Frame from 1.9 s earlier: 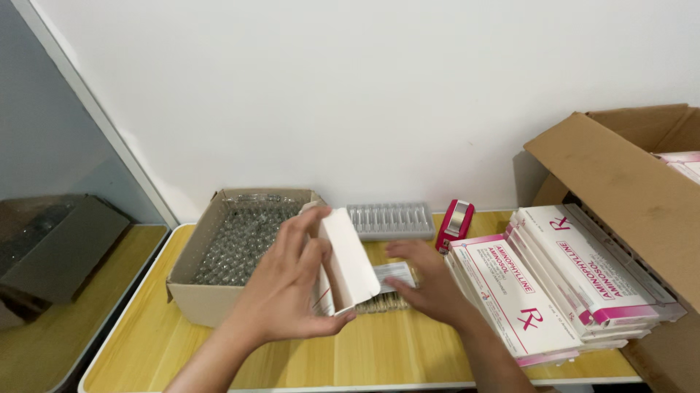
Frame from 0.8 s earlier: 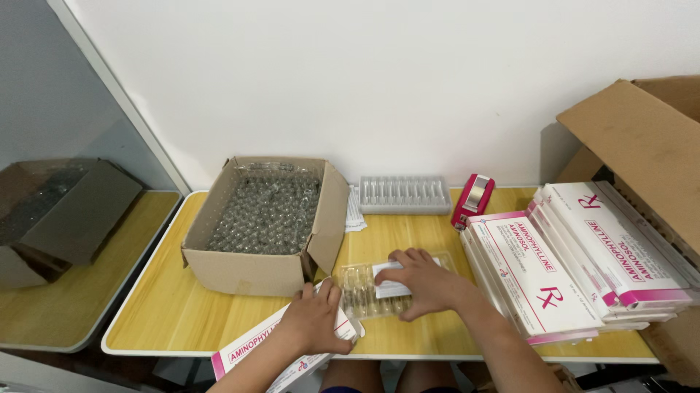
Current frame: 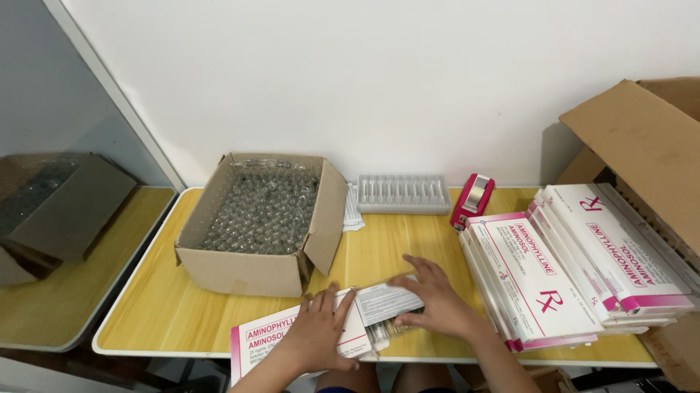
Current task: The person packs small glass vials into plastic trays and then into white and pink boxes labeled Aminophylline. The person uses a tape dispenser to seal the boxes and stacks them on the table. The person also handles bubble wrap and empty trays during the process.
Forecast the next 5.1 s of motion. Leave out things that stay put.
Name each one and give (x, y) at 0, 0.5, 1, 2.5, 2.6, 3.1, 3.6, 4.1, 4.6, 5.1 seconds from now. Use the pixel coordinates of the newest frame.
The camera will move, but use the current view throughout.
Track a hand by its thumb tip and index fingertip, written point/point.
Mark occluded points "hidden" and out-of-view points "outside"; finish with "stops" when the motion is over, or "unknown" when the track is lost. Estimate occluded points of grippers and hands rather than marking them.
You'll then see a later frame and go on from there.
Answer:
white and pink Aminophylline box: (297, 340) (301, 336) (324, 324) (420, 238) stops
left hand: (352, 370)/(349, 290) (354, 362)/(357, 290) (379, 345)/(370, 271) (449, 240)/(380, 179) (449, 239)/(382, 181) (447, 225)/(396, 181) (451, 228)/(398, 180) (445, 244)/(392, 187) (445, 238)/(400, 188) (449, 238)/(400, 192)
right hand: (393, 331)/(385, 285) (394, 308)/(397, 270) (402, 278)/(399, 263) (435, 194)/(422, 185) (435, 198)/(422, 189) (430, 202)/(422, 188) (435, 206)/(427, 194) (429, 213)/(423, 199) stops

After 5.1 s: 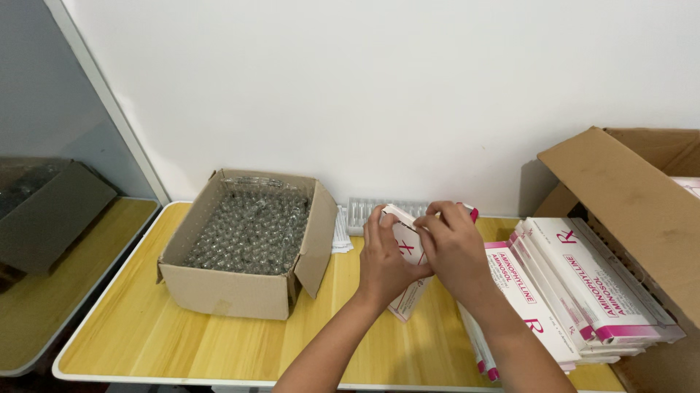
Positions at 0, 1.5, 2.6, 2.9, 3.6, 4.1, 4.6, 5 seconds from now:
left hand: (437, 261)/(393, 215) (445, 258)/(395, 216) (442, 260)/(395, 217) (443, 261)/(391, 213) (409, 240)/(384, 214) (406, 236)/(378, 209) (412, 245)/(394, 214) (415, 248)/(394, 218)
right hand: (420, 230)/(418, 223) (422, 211)/(425, 219) (414, 221)/(422, 219) (412, 226)/(419, 222) (411, 229)/(416, 225) (413, 230)/(415, 229) (404, 236)/(410, 233) (417, 220)/(416, 219)

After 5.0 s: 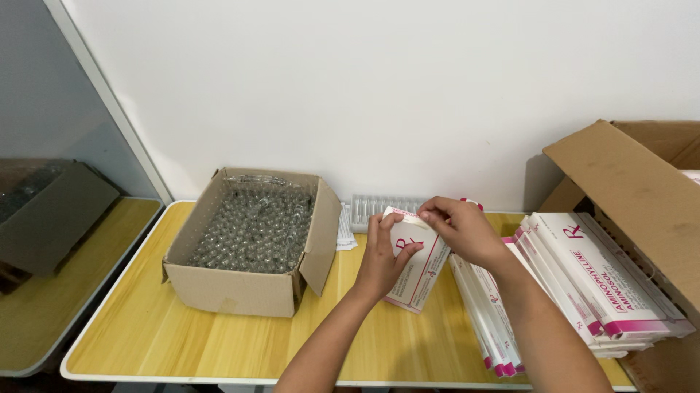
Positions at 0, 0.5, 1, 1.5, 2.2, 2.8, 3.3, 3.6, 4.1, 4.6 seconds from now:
white and pink Aminophylline box: (415, 260) (414, 261) (412, 259) (411, 260) (406, 254) (494, 301) (495, 309) (524, 318) (525, 294) (525, 294)
left hand: (421, 245)/(399, 214) (420, 247)/(400, 217) (415, 247)/(398, 215) (418, 249)/(398, 216) (398, 251)/(388, 245) (490, 284)/(484, 277) (492, 303)/(461, 280) (533, 295)/(488, 255) outside outside
right hand: (423, 216)/(422, 215) (416, 227)/(421, 219) (411, 242)/(419, 217) (411, 234)/(417, 219) (460, 231)/(462, 198) (538, 326)/(534, 307) (528, 341)/(527, 331) (576, 346)/(575, 334) outside outside

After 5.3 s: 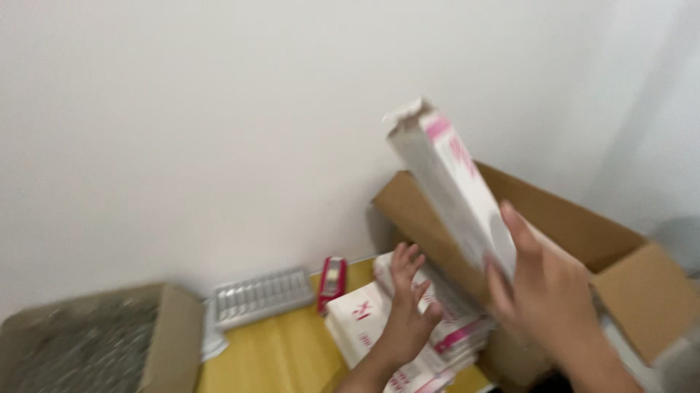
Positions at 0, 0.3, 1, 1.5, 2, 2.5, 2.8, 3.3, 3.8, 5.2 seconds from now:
white and pink Aminophylline box: (468, 207) (279, 366) outside outside outside outside (218, 329) (229, 301) (217, 307) (217, 307)
clear plastic tray: (262, 294) (262, 294) (262, 294) (255, 300) (243, 267) (303, 254) (313, 267) (278, 278) (233, 341) outside
left hand: (437, 302)/(402, 249) (201, 359)/(205, 333) (233, 353)/(230, 348) (240, 352)/(237, 331) (243, 352)/(234, 328) outside/(292, 378) (248, 365)/(255, 294) (243, 314)/(246, 294) outside/(218, 385) outside
right hand: (489, 259)/(508, 206) outside/(291, 375) (236, 326)/(235, 321) (245, 316)/(245, 316) (250, 263)/(250, 265) (312, 272)/(306, 274) (322, 286)/(317, 290) (297, 289)/(292, 292) (243, 317)/(233, 318) (212, 359)/(212, 352)

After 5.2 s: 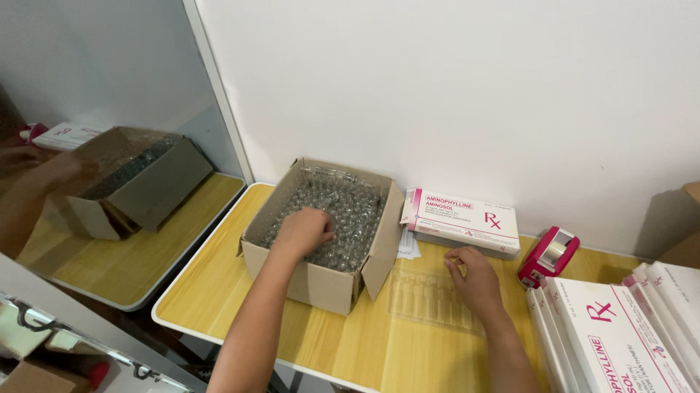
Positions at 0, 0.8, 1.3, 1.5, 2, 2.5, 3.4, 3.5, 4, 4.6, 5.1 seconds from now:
small glass vial: hidden hidden hidden (434, 257) (423, 286) (405, 297) stops
pair of small glass vials: hidden hidden hidden hidden hidden hidden hidden hidden hidden (447, 269) (415, 297)
left hand: (332, 238)/(326, 234) (353, 251)/(341, 240) (364, 215)/(356, 213) (423, 239)/(416, 236) (418, 325)/(412, 309) (401, 322)/(406, 314) (348, 197)/(356, 193) (342, 171)/(348, 170) (348, 174)/(351, 170) (446, 281)/(441, 262) (412, 327)/(405, 298)
right hand: (448, 263)/(449, 258) (436, 269)/(438, 262) (440, 260)/(442, 248) (443, 270)/(449, 242) (432, 275)/(432, 253) (409, 287)/(405, 267) (402, 283)/(401, 274) (402, 281)/(400, 272) (402, 282)/(402, 273) (460, 256)/(455, 250) (418, 275)/(414, 268)

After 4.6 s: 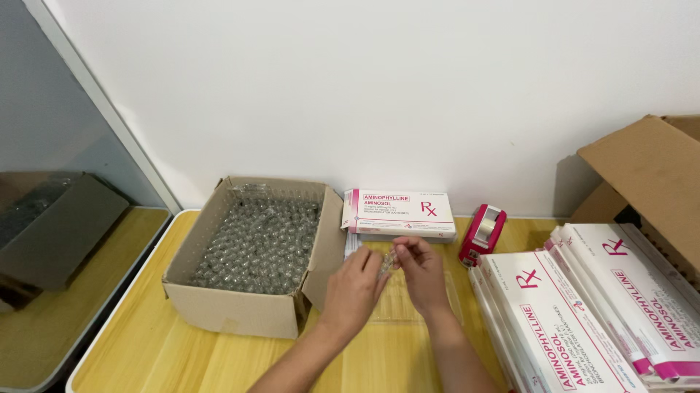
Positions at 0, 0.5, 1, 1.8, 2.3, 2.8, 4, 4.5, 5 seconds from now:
pair of small glass vials: (387, 265) (365, 298) (361, 298) stops
pair of small glass vials: hidden hidden hidden (255, 185) (332, 205) (390, 263) (373, 301) stops
left hand: (387, 278)/(379, 259) (367, 328)/(355, 301) (368, 325)/(364, 307) (241, 185)/(248, 182) (313, 204)/(320, 196) (382, 292)/(378, 264) (370, 322)/(364, 299) (277, 242)/(281, 227) (245, 205)/(238, 205)
right hand: (400, 248)/(395, 242) (367, 274)/(362, 267) (363, 284)/(360, 273) (360, 275)/(358, 267) (368, 258)/(377, 232) (387, 264)/(391, 257) (372, 316)/(374, 298) (359, 289)/(361, 275) (357, 287)/(357, 273)

